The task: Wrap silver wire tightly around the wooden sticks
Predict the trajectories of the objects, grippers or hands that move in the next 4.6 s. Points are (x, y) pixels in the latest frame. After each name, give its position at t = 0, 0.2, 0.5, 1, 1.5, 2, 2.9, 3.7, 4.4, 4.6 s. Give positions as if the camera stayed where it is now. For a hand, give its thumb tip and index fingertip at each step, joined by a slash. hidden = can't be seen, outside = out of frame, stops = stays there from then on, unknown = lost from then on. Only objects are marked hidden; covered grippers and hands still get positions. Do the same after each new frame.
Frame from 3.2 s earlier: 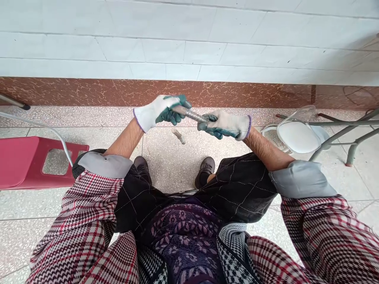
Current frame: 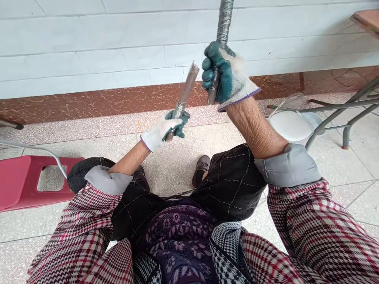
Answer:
long wooden stick wrapped in silver wire: (223, 33) (218, 38) (214, 35) (228, 22) outside (213, 34) (201, 41) (225, 34) (254, 41) (239, 44)
short wooden stick wrapped in silver wire: (182, 101) (167, 88) (157, 77) (154, 75) (152, 79) (173, 122) (125, 85) (162, 119) (135, 106) (143, 114)
left hand: (186, 121)/(188, 115) (170, 106)/(169, 101) (163, 98)/(168, 98) (164, 99)/(160, 90) (155, 100)/(169, 108) (163, 131)/(164, 122) (138, 106)/(122, 101) (158, 125)/(160, 126) (143, 116)/(138, 113) unknown
right hand: (201, 48)/(209, 56) (197, 61)/(210, 67) (193, 60)/(205, 70) unknown

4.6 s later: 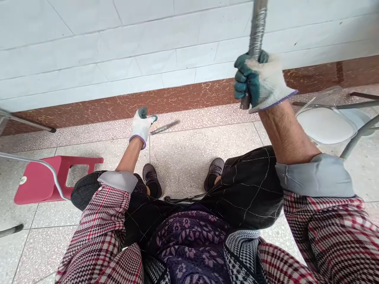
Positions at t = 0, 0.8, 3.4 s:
long wooden stick wrapped in silver wire: (256, 38) (192, 86) (189, 119)
short wooden stick wrapped in silver wire: (155, 117) (192, 159) (183, 161)
right hand: (226, 68)/(239, 68) (195, 104)/(199, 101) (199, 130)/(195, 126)

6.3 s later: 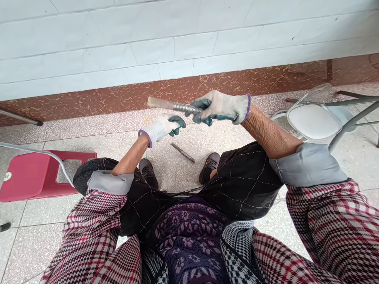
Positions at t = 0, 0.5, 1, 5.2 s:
long wooden stick wrapped in silver wire: (181, 106) (191, 118) (181, 102) (181, 84)
short wooden stick wrapped in silver wire: (183, 153) (182, 158) (180, 150) (187, 137)
left hand: (179, 126)/(183, 127) (175, 127)/(179, 127) (180, 127)/(187, 127) (187, 138)/(192, 126)
right hand: (194, 120)/(189, 118) (205, 119)/(203, 119) (193, 117)/(187, 114) (188, 112)/(181, 103)

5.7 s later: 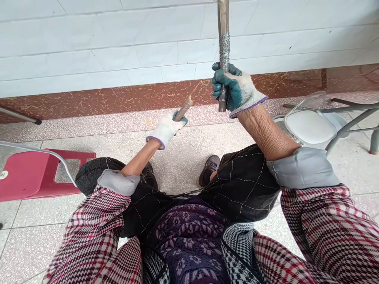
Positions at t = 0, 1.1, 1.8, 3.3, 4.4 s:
long wooden stick wrapped in silver wire: (224, 52) (231, 38) (215, 59) (213, 54) (216, 63)
short wooden stick wrapped in silver wire: (179, 115) (164, 103) (138, 96) (175, 113) (169, 101)
left hand: (185, 120)/(184, 120) (170, 96)/(170, 101) (134, 71)/(149, 76) (181, 99)/(181, 112) (179, 98)/(168, 98)
right hand: (210, 77)/(212, 68) (216, 77)/(216, 62) (205, 98)/(201, 87) (188, 93)/(196, 93) (187, 105)/(195, 107)

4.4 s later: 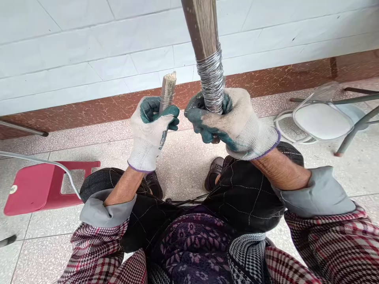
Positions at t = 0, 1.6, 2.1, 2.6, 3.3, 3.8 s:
long wooden stick wrapped in silver wire: (210, 71) (316, 32) (308, 27) (291, 39) (177, 88) (187, 78)
short wooden stick wrapped in silver wire: (165, 110) (163, 123) (169, 136) (148, 127) (181, 143) (184, 154)
left hand: (176, 107)/(164, 107) (175, 125)/(173, 111) (168, 139)/(174, 129) (153, 120)/(150, 111) (180, 111)/(180, 96) (183, 111)/(186, 110)
right hand: (183, 116)/(192, 118) (261, 60)/(267, 67) (265, 60)/(273, 59) (260, 65)/(263, 63) (181, 110)/(185, 107) (192, 94)/(191, 92)

